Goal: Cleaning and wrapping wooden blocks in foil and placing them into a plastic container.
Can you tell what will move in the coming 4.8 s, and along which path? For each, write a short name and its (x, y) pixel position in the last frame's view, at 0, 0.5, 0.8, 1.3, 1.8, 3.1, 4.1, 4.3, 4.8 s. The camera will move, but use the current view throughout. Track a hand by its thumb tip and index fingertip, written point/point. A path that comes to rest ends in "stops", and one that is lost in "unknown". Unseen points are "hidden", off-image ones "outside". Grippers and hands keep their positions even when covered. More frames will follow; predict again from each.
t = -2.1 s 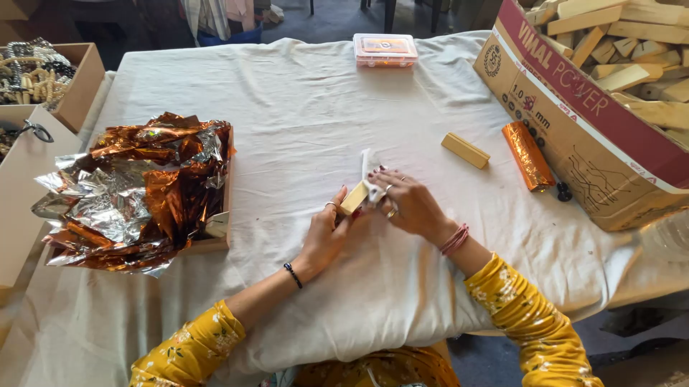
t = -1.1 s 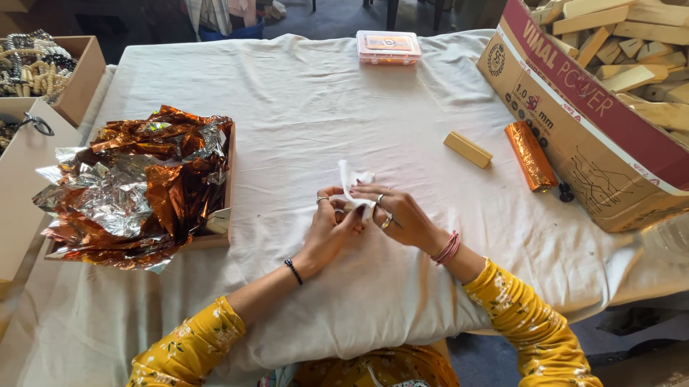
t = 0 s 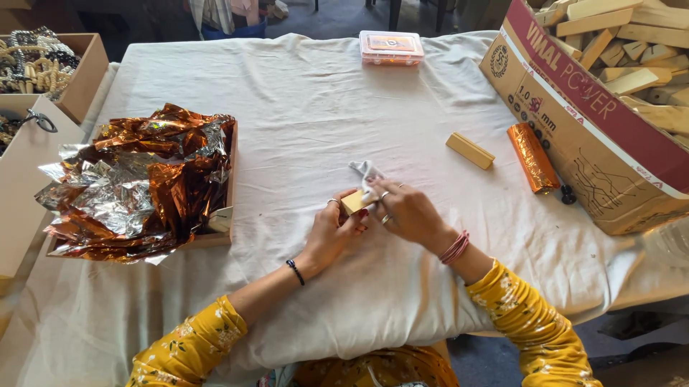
white wiping cloth: (367, 178) (368, 181) (363, 184) (367, 175) (366, 175) (364, 183) (364, 186) (358, 184) (368, 208)
left hand: (364, 212)/(357, 193) (363, 209)/(355, 198) (356, 205)/(356, 201) (350, 207)/(343, 185) (360, 209)/(354, 194) (353, 203)/(360, 214) (346, 197)/(357, 205) (332, 190)/(346, 201) (345, 198)/(353, 205)
right hand: (380, 206)/(374, 184) (376, 206)/(367, 187) (379, 204)/(375, 200) (379, 204)/(369, 188) (375, 202)/(362, 182) (367, 205)/(360, 195) (365, 212)/(355, 188) (374, 204)/(357, 192) (369, 219)/(365, 185)

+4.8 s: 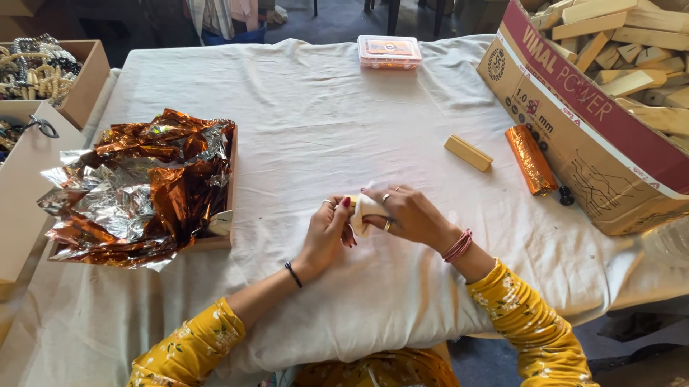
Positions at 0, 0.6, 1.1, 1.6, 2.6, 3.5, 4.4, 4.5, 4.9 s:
pale wooden block: (353, 203) (353, 202) (336, 184) (336, 197) (352, 248) (338, 201) (337, 206) (346, 195) (333, 203)
white wiping cloth: (367, 211) (368, 209) (368, 208) (365, 226) (364, 223) (345, 185) (341, 184) (326, 204) (340, 183)
left hand: (344, 201)/(352, 208) (345, 207)/(347, 198) (311, 185)/(320, 178) (349, 206)/(352, 198) (371, 241)/(368, 234) (316, 164)/(349, 179) (298, 171)/(341, 173) (296, 171)/(340, 171) (302, 170)/(338, 170)
right hand: (368, 221)/(363, 188) (364, 220)/(366, 196) (378, 190)/(364, 203) (364, 207)/(360, 209) (361, 225)/(350, 206) (352, 201)/(338, 176) (352, 199)/(334, 188) (329, 231)/(318, 196) (354, 203)/(338, 175)

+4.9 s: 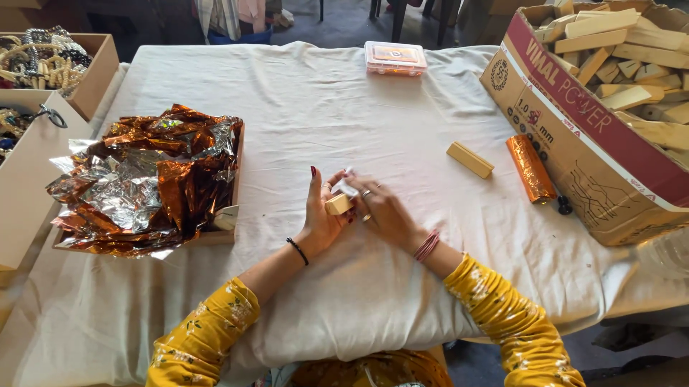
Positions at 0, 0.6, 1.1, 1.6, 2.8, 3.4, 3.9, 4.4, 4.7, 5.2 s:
pale wooden block: (339, 204) (354, 196) (358, 194) (338, 195) (348, 186) (352, 185) (343, 180) (353, 185) (358, 195) (356, 193)
white wiping cloth: (348, 184) (334, 206) (327, 210) (344, 180) (374, 168) (364, 181) (358, 188) (363, 175) (357, 178) (365, 196)
left hand: (311, 170)/(345, 172) (312, 169)/(349, 173) (308, 169)/(345, 175) (322, 169)/(357, 181) (332, 173)/(365, 178) (335, 172)/(367, 182) (329, 170)/(362, 176) (340, 177)/(365, 184) (350, 189)/(351, 177) (349, 185)/(354, 178)
right hand: (361, 204)/(346, 176) (340, 226)/(331, 191) (337, 229)/(324, 200) (359, 204)/(344, 181) (367, 193)/(366, 184) (372, 183)/(367, 173) (363, 194)/(366, 180) (374, 190)/(367, 169) (372, 187)/(369, 169) (371, 187)/(364, 173)

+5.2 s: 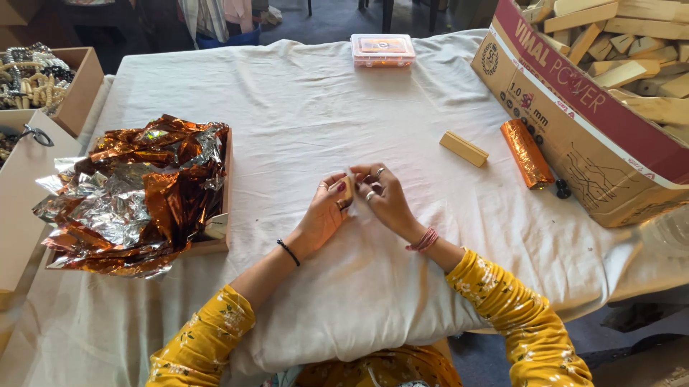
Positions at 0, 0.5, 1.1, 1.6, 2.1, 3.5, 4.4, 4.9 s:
pale wooden block: (347, 191) (345, 197) (342, 191) (340, 185) (331, 185) (343, 186) hidden hidden
white wiping cloth: (356, 193) (356, 200) (338, 200) (334, 212) (360, 177) (331, 197) (329, 185) (329, 189)
left hand: (338, 184)/(344, 175) (336, 185)/(343, 178) (318, 170)/(358, 184) (313, 171)/(351, 176) (306, 169)/(345, 169) (312, 171)/(351, 176) (326, 182)/(351, 181) (316, 172)/(348, 172)
right hand: (362, 184)/(353, 170) (360, 193)/(346, 172) (339, 218)/(325, 194) (346, 222)/(327, 213) (388, 160)/(374, 162) (347, 210)/(335, 193) (342, 214)/(336, 178) (342, 210)/(334, 175)

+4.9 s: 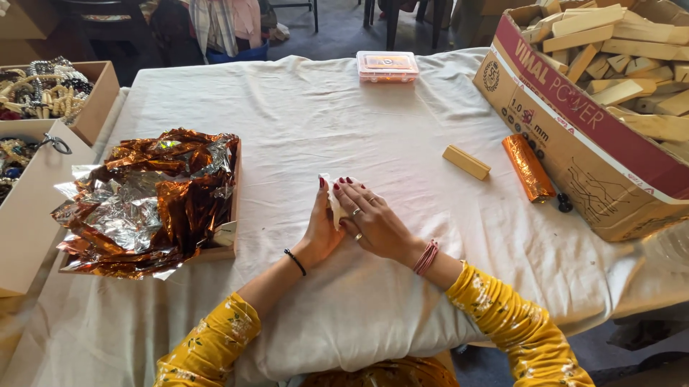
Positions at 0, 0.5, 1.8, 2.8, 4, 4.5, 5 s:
pale wooden block: hidden hidden hidden (361, 214) (336, 225) (341, 224) hidden
white wiping cloth: (333, 199) (343, 200) (353, 192) (362, 183) (359, 196) (351, 194) (346, 198)
left hand: (321, 183)/(352, 183) (334, 187)/(349, 188) (325, 182)/(350, 182) (360, 205)/(369, 196) (316, 187)/(353, 190) (343, 200)/(361, 195) (345, 201)/(349, 197)
right hand: (345, 220)/(338, 186) (348, 221)/(342, 192) (351, 219)/(338, 189) (375, 187)/(366, 165) (327, 245)/(333, 191) (338, 241)/(332, 194) (343, 227)/(346, 185)

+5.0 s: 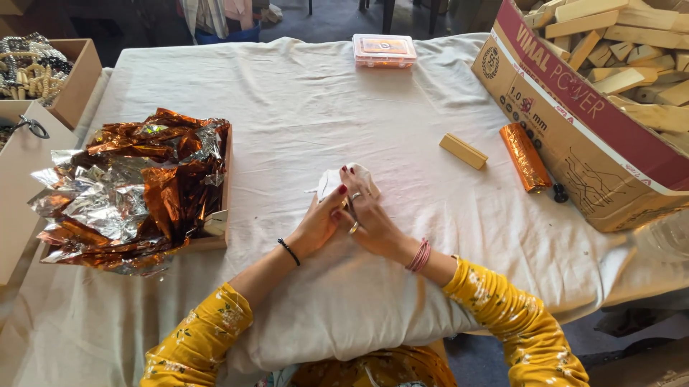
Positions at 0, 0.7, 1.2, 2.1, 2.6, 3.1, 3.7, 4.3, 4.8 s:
pale wooden block: hidden hidden (329, 202) (348, 194) (367, 213) (371, 212) (380, 206) (367, 189) (371, 177)
white wiping cloth: (342, 184) (334, 200) (338, 196) (382, 175) (481, 165) (545, 193) stops
pale wooden block: (463, 152) (463, 152) (463, 152) (463, 152) (463, 152) (465, 152) (404, 160) (376, 168) (381, 168)
left hand: (340, 187)/(345, 183) (303, 166)/(344, 175) (317, 173)/(351, 182) (332, 175)/(354, 175) (388, 238)/(369, 186) (388, 237)/(367, 183) (374, 236)/(386, 200) (371, 219)/(355, 177) (373, 216)/(361, 174)
right hand: (338, 215)/(342, 171) (345, 203)/(340, 192) (350, 194)/(351, 186) (388, 167)/(384, 160) (500, 131)/(489, 140) (480, 140)/(494, 131) (406, 170)/(410, 143) (360, 213)/(371, 160) (370, 202)/(371, 155)

